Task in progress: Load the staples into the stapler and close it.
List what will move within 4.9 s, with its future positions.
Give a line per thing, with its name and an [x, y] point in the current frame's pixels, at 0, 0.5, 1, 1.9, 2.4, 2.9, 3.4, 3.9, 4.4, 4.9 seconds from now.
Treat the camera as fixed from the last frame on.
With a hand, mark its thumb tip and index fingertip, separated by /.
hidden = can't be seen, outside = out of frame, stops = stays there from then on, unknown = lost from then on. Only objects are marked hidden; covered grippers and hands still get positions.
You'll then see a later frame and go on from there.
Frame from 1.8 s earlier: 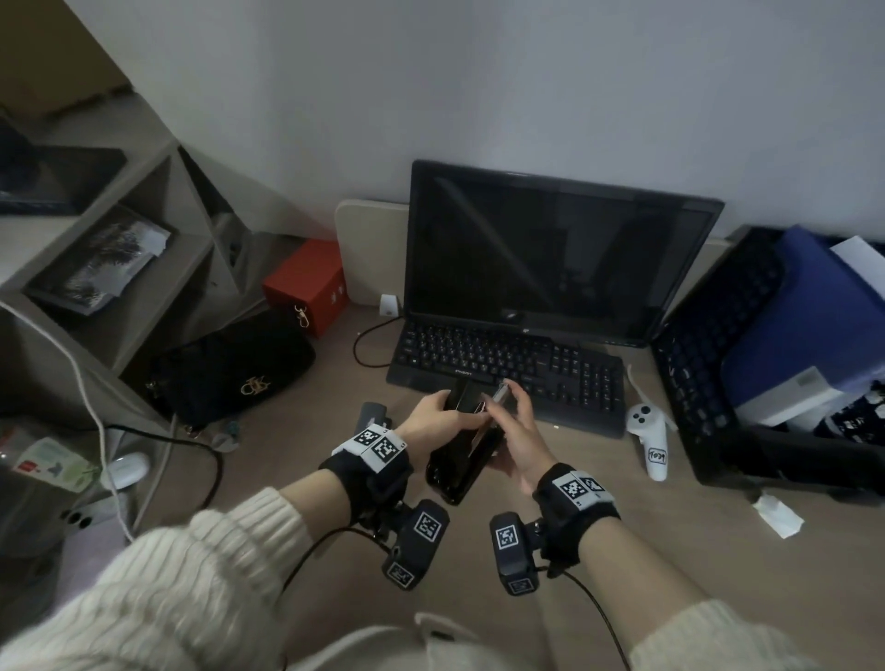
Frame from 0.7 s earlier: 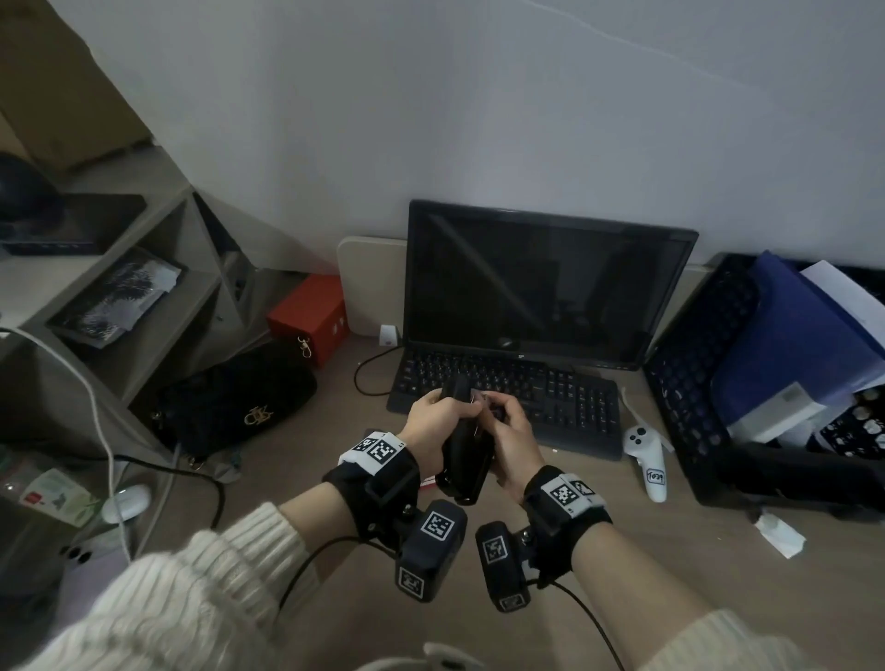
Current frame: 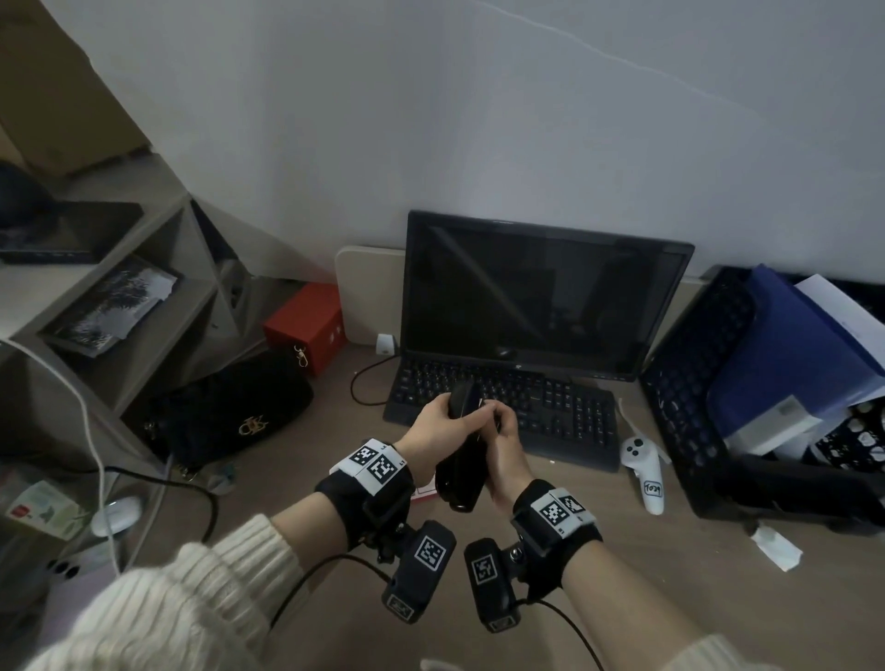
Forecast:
glossy black stapler: [463, 450] [483, 431] [475, 428] [455, 441] [460, 458] [463, 458] [461, 459] [461, 465] [462, 453] [462, 456]
left hand: [494, 406]/[482, 405] [505, 425]/[501, 426] [494, 403]/[487, 414] [475, 409]/[468, 427] [481, 427]/[472, 443] [483, 430]/[475, 443] [483, 431]/[474, 446] [484, 437]/[474, 448] [484, 428]/[475, 437] [486, 430]/[479, 437]
right hand: [480, 407]/[475, 402] [502, 398]/[500, 383] [488, 406]/[497, 378] [464, 422]/[469, 403] [470, 439]/[470, 422] [476, 444]/[475, 425] [477, 446]/[477, 430] [477, 454]/[476, 437] [479, 442]/[480, 424] [480, 446]/[480, 427]

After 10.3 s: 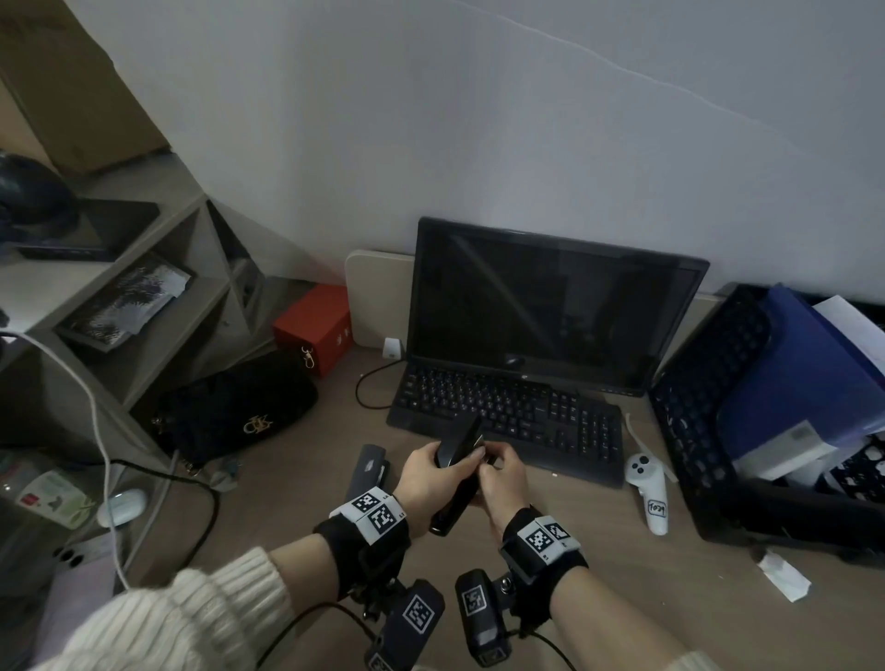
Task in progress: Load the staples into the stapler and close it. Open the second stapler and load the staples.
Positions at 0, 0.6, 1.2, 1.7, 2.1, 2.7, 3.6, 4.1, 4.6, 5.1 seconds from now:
glossy black stapler: [458, 475] [453, 473] [451, 460] [465, 486] [474, 517] [462, 538] stops
black stapler: hidden hidden hidden [551, 504] [551, 504] [551, 504] [515, 470] [450, 507] [414, 510] [409, 593]
left hand: [481, 450]/[474, 453] [477, 447]/[469, 453] [468, 434]/[466, 442] [446, 430]/[476, 463] [434, 465]/[453, 501] [427, 468]/[436, 485] [478, 476]/[467, 439] [460, 517]/[464, 480] [434, 521]/[433, 499] [452, 544]/[449, 537]
right hand: [477, 465]/[471, 448] [472, 459]/[467, 443] [467, 435]/[466, 427] [433, 455]/[438, 460] [457, 503]/[456, 506] [478, 480]/[485, 478] [515, 478]/[521, 460] [465, 508]/[445, 480] [436, 535]/[450, 487] [425, 584]/[434, 564]

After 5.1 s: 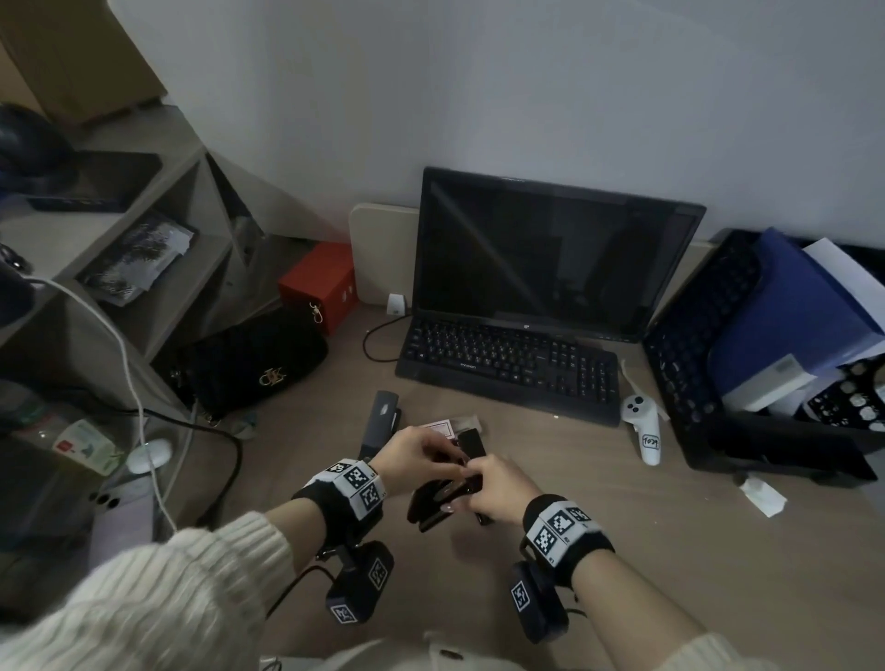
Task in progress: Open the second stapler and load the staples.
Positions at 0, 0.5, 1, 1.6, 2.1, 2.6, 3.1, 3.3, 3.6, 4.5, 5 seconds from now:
glossy black stapler: [473, 450] [473, 450] [473, 450] [473, 450] [473, 450] [473, 450] [473, 450] [473, 450] [473, 450] [477, 461] [506, 451]
black stapler: [441, 499] [428, 522] [427, 520] [425, 526] [426, 532] stops
small red and white staple box: [447, 429] [447, 429] [447, 429] [447, 429] [447, 429] [447, 429] [447, 429] [447, 429] [450, 430] [440, 404] [438, 425]
left hand: [470, 471]/[466, 465] [411, 469]/[411, 471] [377, 493]/[381, 489] [389, 518]/[369, 510] [386, 516]/[352, 512] [385, 518]/[353, 504] [437, 440]/[428, 434] [438, 426]/[431, 411] [438, 449]/[432, 420] [447, 418]/[435, 421] [446, 436]/[437, 432]
right hand: [446, 506]/[453, 490] [446, 517]/[454, 506] [459, 531]/[460, 504] [464, 548]/[473, 531] [475, 549]/[483, 536] [474, 544]/[482, 525] [516, 451]/[519, 452] [500, 427]/[505, 434] [475, 419]/[481, 427] [459, 442]/[466, 445] [501, 433]/[504, 442]

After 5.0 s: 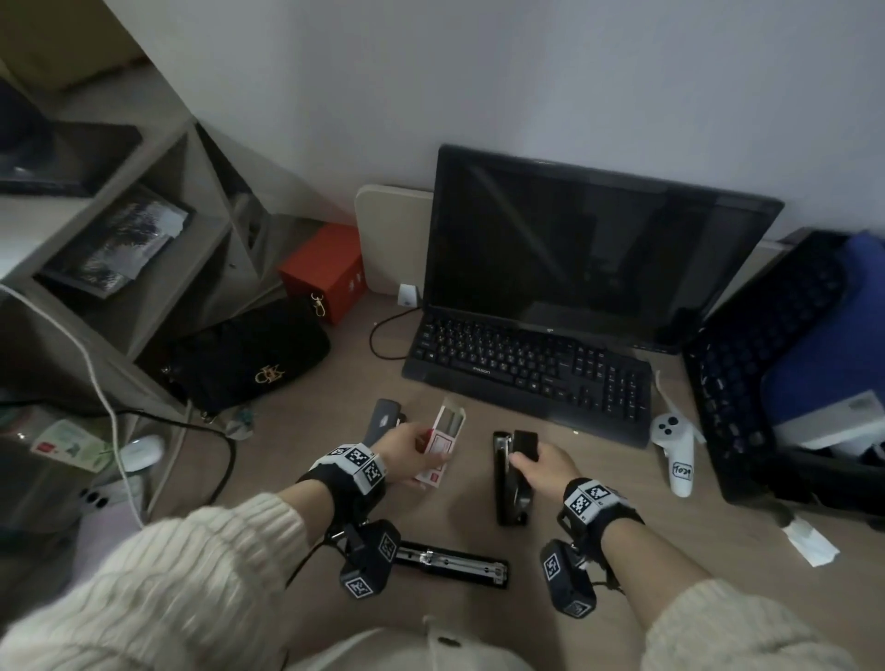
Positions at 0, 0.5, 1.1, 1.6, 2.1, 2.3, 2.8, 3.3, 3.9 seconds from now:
glossy black stapler: [514, 477] [543, 473] [543, 481] stops
small red and white staple box: [441, 440] [450, 463] [443, 470] [429, 504] [404, 522] [399, 528] [396, 542] stops
silver strip of staples: hidden hidden hidden hidden hidden [489, 552] [461, 560] stops
left hand: [449, 455]/[440, 450] [459, 472]/[449, 469] [453, 461]/[459, 469] [449, 480]/[446, 506] [420, 499]/[420, 506] [414, 509]/[414, 516] [410, 522]/[406, 531] stops
right hand: [511, 454]/[514, 461] [535, 436]/[553, 425] [470, 463]/[465, 453] [468, 479]/[469, 481] [480, 528]/[477, 518] [475, 561]/[476, 540] [447, 566]/[452, 547] [445, 572]/[458, 560] [446, 571]/[459, 562]

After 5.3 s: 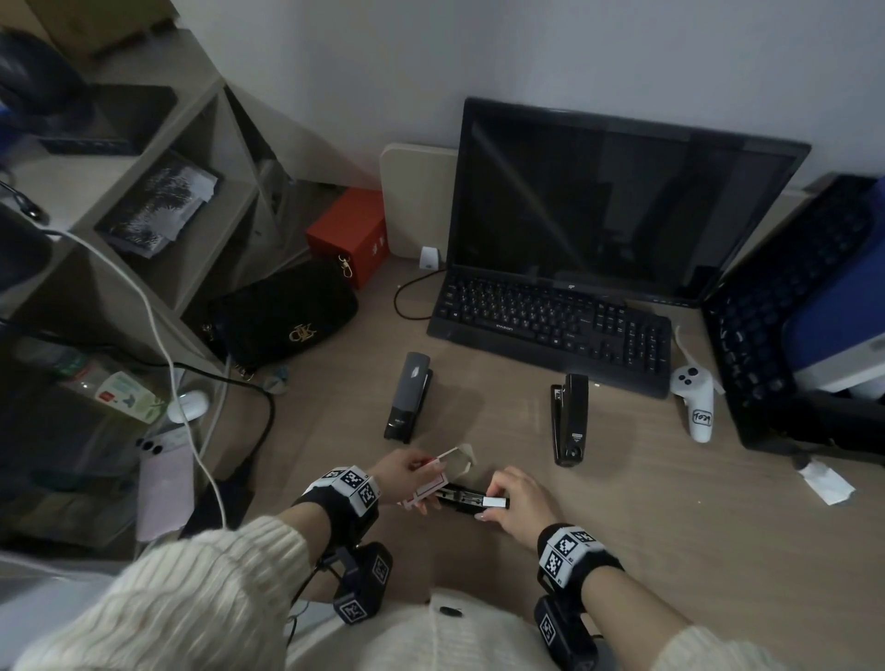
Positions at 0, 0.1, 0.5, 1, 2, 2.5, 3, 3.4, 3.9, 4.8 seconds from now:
small red and white staple box: [433, 480] [432, 480] [437, 478] [438, 477] [467, 449] [465, 442] [468, 447] [473, 438] [477, 434] [464, 430]
left hand: [443, 464]/[437, 475] [444, 464]/[436, 475] [446, 464]/[440, 474] [449, 463]/[444, 475] [475, 424]/[467, 451] [481, 413]/[477, 439] [490, 423]/[477, 448] [489, 415]/[482, 438] [485, 415]/[486, 430] [469, 410]/[469, 423]
right hand: [475, 514]/[491, 503] [473, 517]/[489, 496] [498, 496]/[511, 492] [479, 499]/[498, 485] [491, 425]/[485, 439] [483, 432]/[482, 424] [486, 438]/[506, 430] [496, 422]/[510, 428] [508, 406]/[515, 418] [519, 447]/[520, 441]

